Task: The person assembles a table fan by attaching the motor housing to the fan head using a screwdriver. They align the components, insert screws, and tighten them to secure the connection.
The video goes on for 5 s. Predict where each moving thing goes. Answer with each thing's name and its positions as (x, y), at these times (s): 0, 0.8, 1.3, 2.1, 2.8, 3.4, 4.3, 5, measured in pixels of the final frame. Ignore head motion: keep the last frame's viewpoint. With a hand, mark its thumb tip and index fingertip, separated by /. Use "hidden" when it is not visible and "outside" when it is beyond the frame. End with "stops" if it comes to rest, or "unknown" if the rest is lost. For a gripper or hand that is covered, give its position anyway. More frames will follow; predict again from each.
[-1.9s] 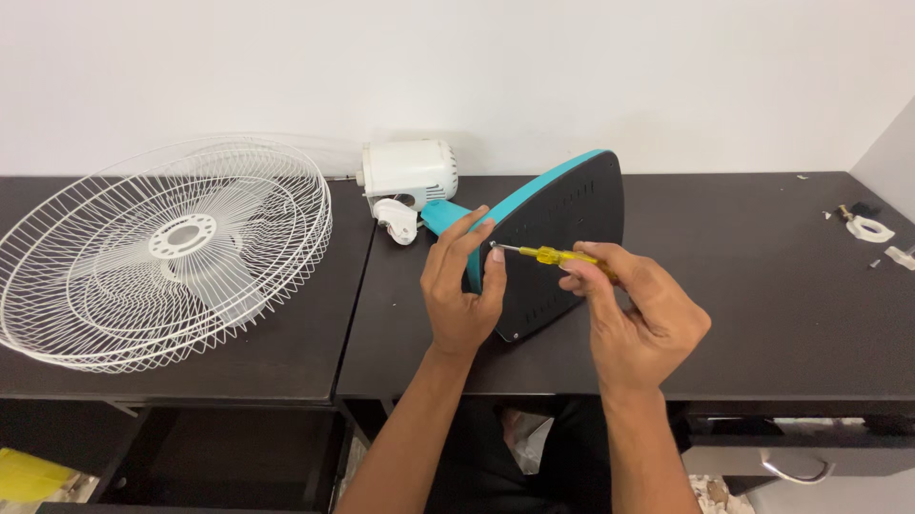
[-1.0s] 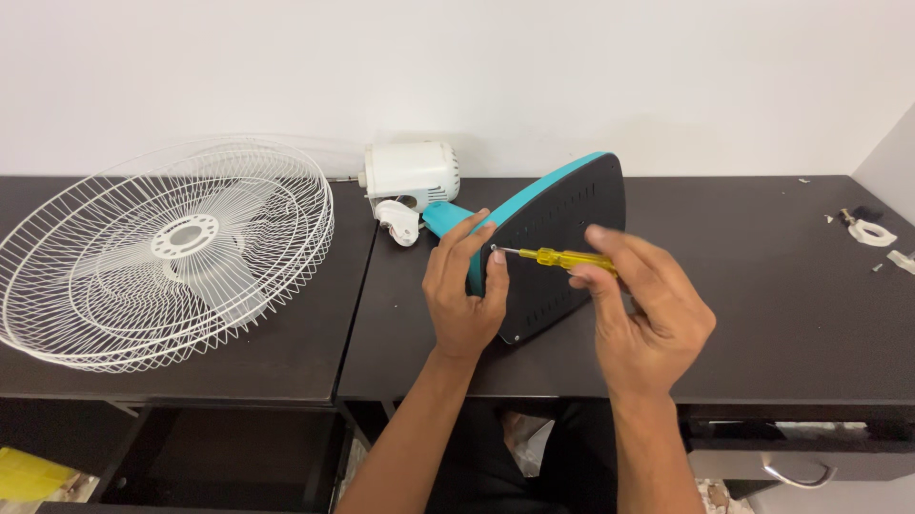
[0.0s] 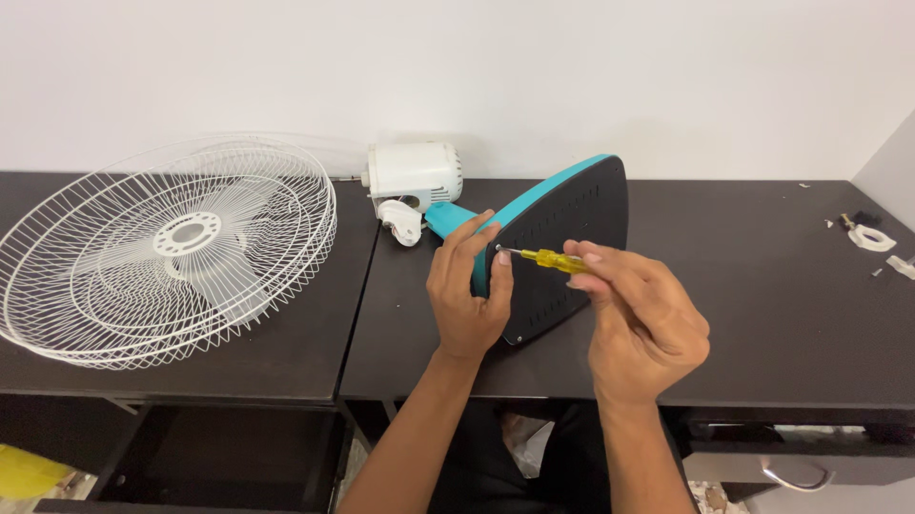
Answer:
right hand: (579, 263)/(588, 249) (577, 271)/(569, 248) (567, 262)/(566, 249) (597, 264)/(632, 207) (543, 269)/(550, 251) (541, 261)/(557, 260) (563, 260)/(586, 230) (561, 262)/(592, 237)

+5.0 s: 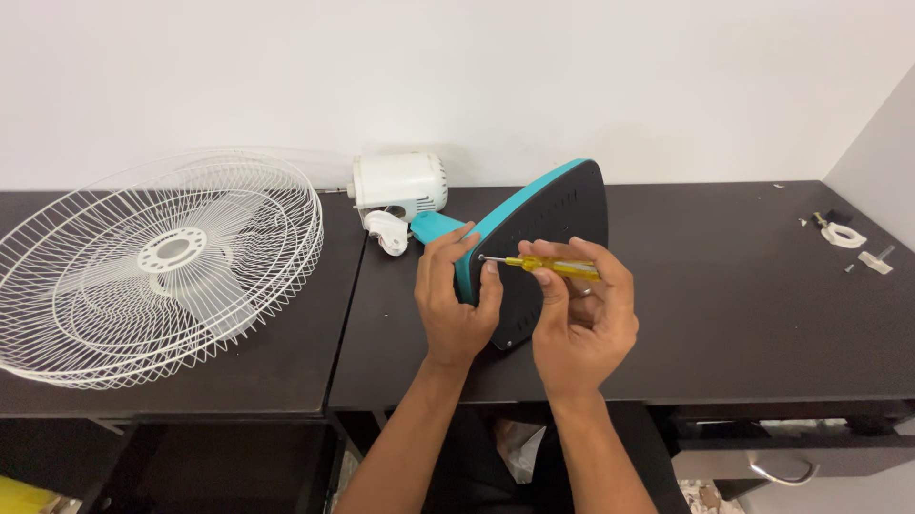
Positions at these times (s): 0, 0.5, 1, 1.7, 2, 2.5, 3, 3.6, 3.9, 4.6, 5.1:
yellow-handled screwdriver: (540, 264) (545, 264) (538, 266) (525, 271) (527, 272) (525, 276) (523, 279) (532, 271) (530, 272) (527, 278) (522, 278)
right hand: (545, 263)/(573, 238) (549, 263)/(580, 240) (534, 266)/(569, 231) (539, 272)/(548, 263) (535, 272)/(555, 265) (536, 275)/(541, 256) (513, 279)/(543, 268) (549, 269)/(560, 242) (542, 268)/(553, 251) (539, 269)/(551, 264) (541, 269)/(550, 268)

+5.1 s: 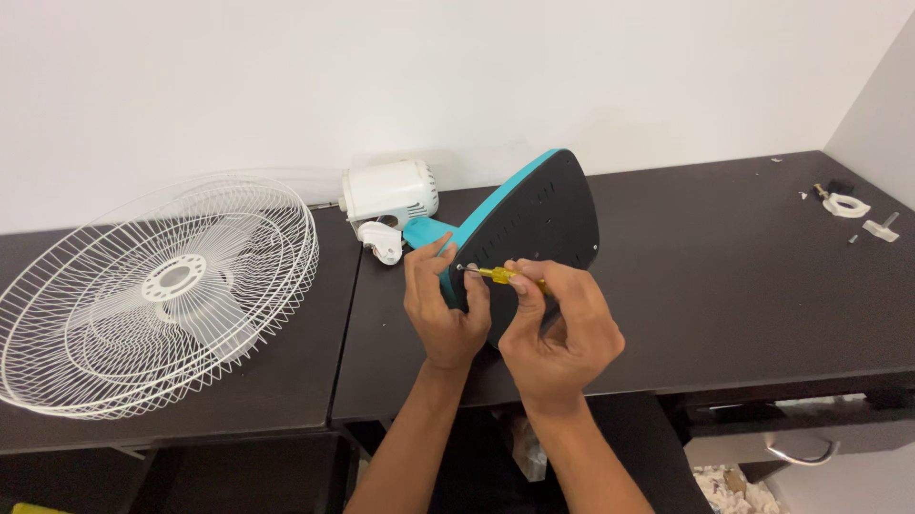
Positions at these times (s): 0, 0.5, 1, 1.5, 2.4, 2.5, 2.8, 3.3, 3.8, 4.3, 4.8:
yellow-handled screwdriver: (505, 276) (593, 242) (690, 259) (768, 256) (871, 227) (883, 227) (870, 219) (854, 222) (868, 226) (727, 227) (677, 218)
teal fan stand with black base plate and white motor: (496, 237) (500, 242) (504, 263) stops
small silver screw: (460, 267) (480, 268) stops
left hand: (471, 266)/(453, 251) (478, 265)/(462, 243) (696, 266)/(690, 246) (740, 245)/(730, 231) (833, 242)/(831, 222) (830, 253)/(832, 228) (819, 247)/(833, 236) (812, 238)/(822, 238) (804, 222)/(800, 221) (694, 216)/(694, 211) (652, 191)/(648, 196)
right hand: (523, 265)/(531, 263) (626, 243)/(627, 252) (693, 263)/(669, 266) (758, 263)/(747, 267) (853, 230)/(859, 241) (866, 232)/(865, 239) (856, 226)/(864, 230) (842, 225)/(858, 224) (838, 223)/(859, 237) (707, 214)/(685, 225) (660, 188)/(655, 197)

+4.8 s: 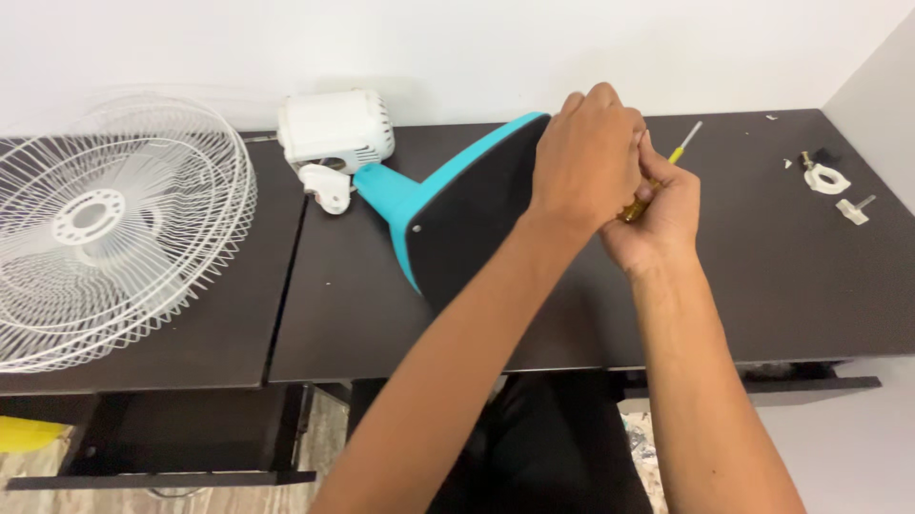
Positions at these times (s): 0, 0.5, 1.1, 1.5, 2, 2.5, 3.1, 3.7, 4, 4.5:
yellow-handled screwdriver: (662, 171) (625, 170) (611, 179) (606, 206) (593, 217) (575, 226) (571, 226) (579, 222) (588, 193) (581, 170)
teal fan stand with black base plate and white motor: (455, 204) (455, 204) (465, 217) (460, 218) (458, 214) (454, 216) stops
small silver screw: hidden (568, 136) (559, 161) (571, 185) (564, 189) (547, 198) (543, 200) (549, 197) (550, 167) (535, 152)
left hand: (640, 139)/(634, 143) (557, 142)/(545, 95) (525, 167)/(523, 138) (525, 165)/(523, 133) (506, 165)/(542, 124) (519, 167)/(543, 124) (533, 168)/(543, 129) (529, 163)/(542, 128) (527, 164)/(539, 130) (520, 162)/(532, 128)
right hand: (649, 135)/(641, 146) (583, 137)/(575, 146) (566, 161)/(563, 175) (581, 185)/(570, 192) (570, 190)/(571, 196) (550, 202)/(554, 204) (547, 204)/(552, 206) (553, 200)/(553, 203) (558, 168)/(560, 172) (542, 152)/(547, 154)

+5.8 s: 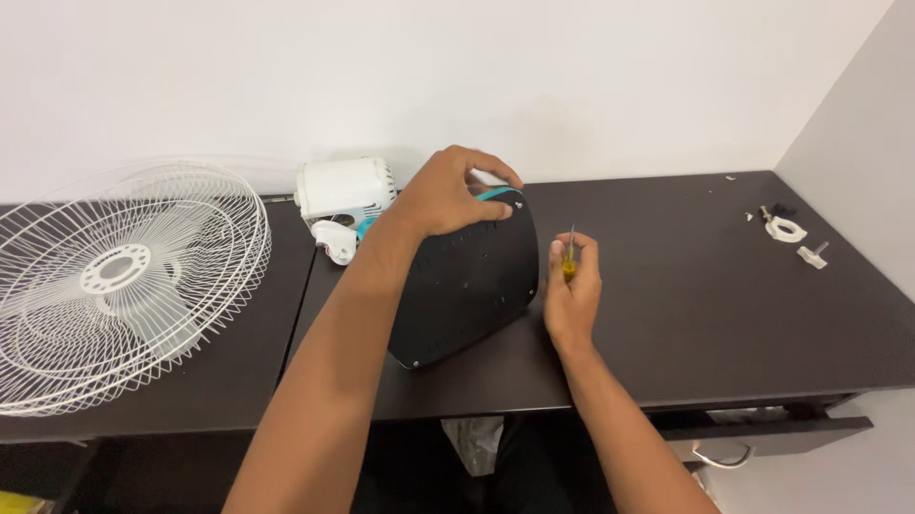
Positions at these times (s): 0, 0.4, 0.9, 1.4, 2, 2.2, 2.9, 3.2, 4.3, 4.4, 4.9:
yellow-handled screwdriver: (569, 263) (550, 270) (548, 270) (549, 270) (555, 259) (554, 257) (562, 258) (576, 254) (564, 226) (564, 225) (554, 235)
left hand: (506, 209)/(513, 187) (481, 181)/(485, 181) (481, 187)/(469, 195) (468, 192)/(466, 200) (487, 185)/(479, 184) (470, 191)/(464, 193) (513, 218)/(519, 202) (513, 216)/(513, 202) stops
right hand: (556, 243)/(558, 243) (534, 253)/(540, 251) (532, 254)/(540, 249) (528, 256)/(539, 254) (562, 254)/(552, 256) (559, 254)/(550, 258) (546, 260)/(561, 232) (563, 250)/(573, 237) (552, 220)/(575, 220) (550, 219)/(574, 223) (536, 217)/(559, 230)

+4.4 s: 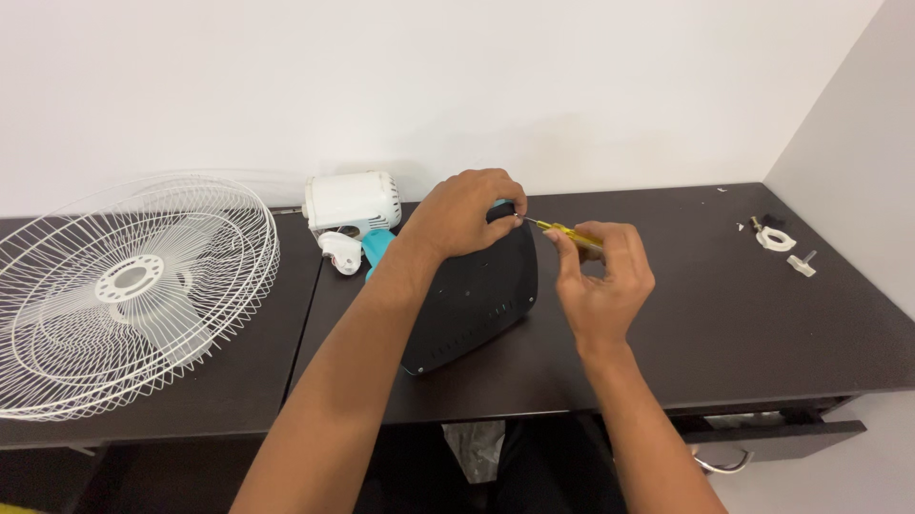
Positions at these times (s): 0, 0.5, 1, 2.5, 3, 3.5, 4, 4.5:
left hand: (517, 223)/(516, 213) (514, 224)/(516, 216) (513, 224)/(516, 216) (512, 224)/(514, 215) (510, 222)/(515, 214) (506, 229)/(515, 208) (501, 223)/(514, 191) (503, 225)/(514, 193)
right hand: (554, 227)/(577, 231) (541, 225)/(563, 237) (542, 230)/(559, 232) (534, 221)/(558, 233) (546, 214)/(564, 230) (547, 218)/(567, 231) (542, 221)/(561, 227) (533, 213)/(557, 218)

